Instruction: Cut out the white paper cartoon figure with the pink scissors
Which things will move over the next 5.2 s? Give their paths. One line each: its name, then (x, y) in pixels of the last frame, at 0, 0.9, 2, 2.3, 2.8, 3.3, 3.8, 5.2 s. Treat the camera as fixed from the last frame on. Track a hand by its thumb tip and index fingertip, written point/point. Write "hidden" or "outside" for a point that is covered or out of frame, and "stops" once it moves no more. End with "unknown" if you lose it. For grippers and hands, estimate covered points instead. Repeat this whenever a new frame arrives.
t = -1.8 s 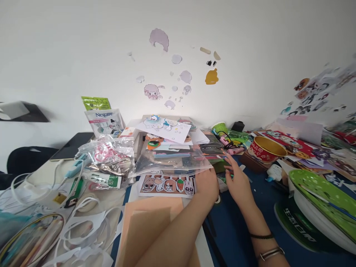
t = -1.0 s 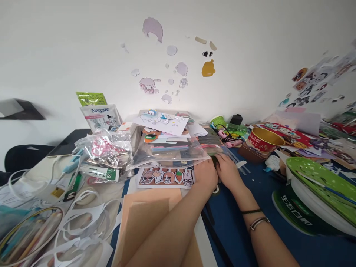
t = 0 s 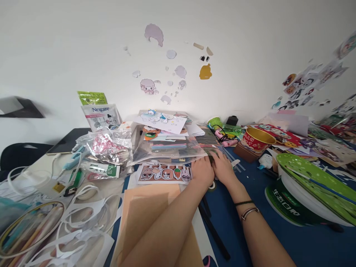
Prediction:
clear plastic bag of colored papers: (168, 148) (168, 148) (169, 144) (168, 144) (169, 144) (171, 144) stops
left hand: (212, 163)/(208, 156) (211, 163)/(208, 156) (216, 155)/(212, 151) (214, 155)/(210, 148) (212, 158)/(208, 151) (213, 159)/(209, 153) (213, 159)/(209, 153) (214, 157)/(209, 149)
right hand: (213, 161)/(209, 152) (211, 161)/(207, 152) (222, 157)/(217, 143) (222, 158)/(218, 141) (220, 158)/(215, 144) (208, 158)/(207, 149) (209, 157)/(209, 148) (210, 156)/(207, 144)

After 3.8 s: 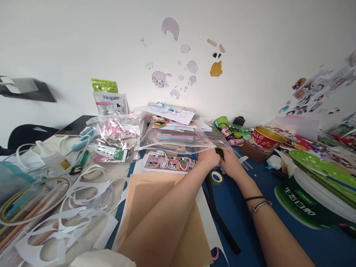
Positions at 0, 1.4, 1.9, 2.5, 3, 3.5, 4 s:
yellow square paper sheet: hidden hidden hidden hidden (237, 170) (237, 248) outside
clear plastic bag of colored papers: (177, 138) (178, 137) (179, 139) (177, 137) (177, 138) (165, 134) (163, 142)
left hand: (220, 153)/(216, 148) (221, 152)/(217, 144) (219, 143)/(214, 142) (220, 145)/(214, 141) (221, 147)/(217, 143) (209, 150)/(208, 162) outside
right hand: (215, 154)/(215, 145) (216, 152)/(213, 140) (207, 144)/(209, 143) (211, 147)/(213, 147) (254, 182)/(242, 168) (253, 228)/(243, 211) (202, 231)/(203, 208)

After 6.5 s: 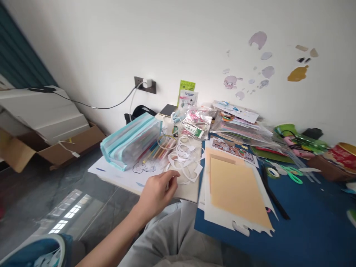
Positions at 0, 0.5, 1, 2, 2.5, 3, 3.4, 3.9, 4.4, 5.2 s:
yellow square paper sheet: (236, 190) (236, 190) (231, 188) (222, 186) (223, 184) (310, 210) (233, 198) (195, 195) (251, 172) (233, 154)
left hand: (174, 177)/(179, 177) (173, 178)/(179, 177) (174, 178)/(179, 177) (174, 180)/(178, 177) (173, 180)/(177, 177) (173, 180)/(177, 178) (177, 178)/(188, 184) (183, 180)/(189, 187) (181, 181)/(192, 188) unknown

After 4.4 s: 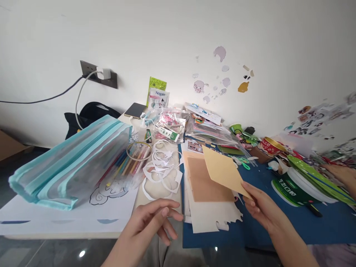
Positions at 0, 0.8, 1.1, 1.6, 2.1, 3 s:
yellow square paper sheet: (224, 171) (206, 153) (221, 167) stops
tan paper sheet with cut-out corner: (206, 185) (206, 185) (206, 185) (211, 186) (214, 186) (234, 215)
right hand: (236, 181)/(236, 186) (223, 159)/(221, 162) (234, 182)/(233, 182) (235, 191)/(232, 190) (225, 184)/(226, 188) (242, 200)/(234, 204)

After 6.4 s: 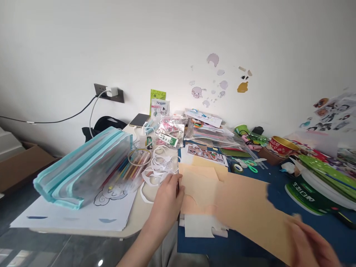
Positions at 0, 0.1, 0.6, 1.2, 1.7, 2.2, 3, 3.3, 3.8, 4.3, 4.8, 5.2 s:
tan paper sheet with cut-out corner: (255, 215) (254, 214) (252, 210) (248, 204) (215, 211) (205, 210) (172, 198) (171, 198) (169, 199) (172, 203) (194, 230) (207, 245)
cream paper sheet: (199, 185) (199, 185) (213, 204) (209, 243) outside (174, 207) (138, 197) (138, 196) (134, 196) (135, 200) (176, 192) (191, 203)
pale green pen-shaped tool: hidden hidden hidden hidden hidden hidden (224, 190) (233, 195) (240, 206) (220, 220) (198, 230) (219, 210)
left hand: (178, 185)/(183, 176) (181, 185)/(186, 175) (205, 195)/(208, 182) (204, 207)/(200, 189) (202, 213)/(200, 196) (183, 203)/(196, 193) (157, 198)/(158, 186) (158, 198)/(158, 186) (156, 197)/(157, 186) (158, 199)/(162, 189) (177, 212)/(184, 208) (185, 222)/(191, 206)

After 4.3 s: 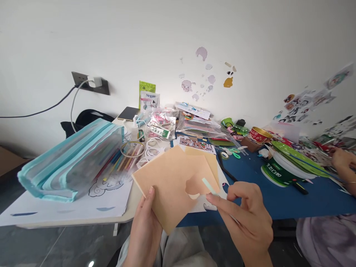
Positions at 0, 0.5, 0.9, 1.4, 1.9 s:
tan paper sheet with cut-out corner: (168, 187) (190, 205) (201, 214) (208, 217) (169, 207)
cream paper sheet: (136, 182) (178, 168) (193, 175) (193, 177) (164, 164)
pale green pen-shaped tool: (212, 190) (194, 202) (210, 186) (217, 187) (218, 160)
left hand: (156, 184)/(158, 177) (175, 191)/(180, 189) (183, 198)/(186, 187) (190, 207)/(191, 188) (160, 192)/(160, 180)
right hand: (221, 193)/(208, 191) (196, 200)/(191, 200) (211, 184)/(211, 189) (218, 184)/(220, 190) (214, 157)/(214, 161)

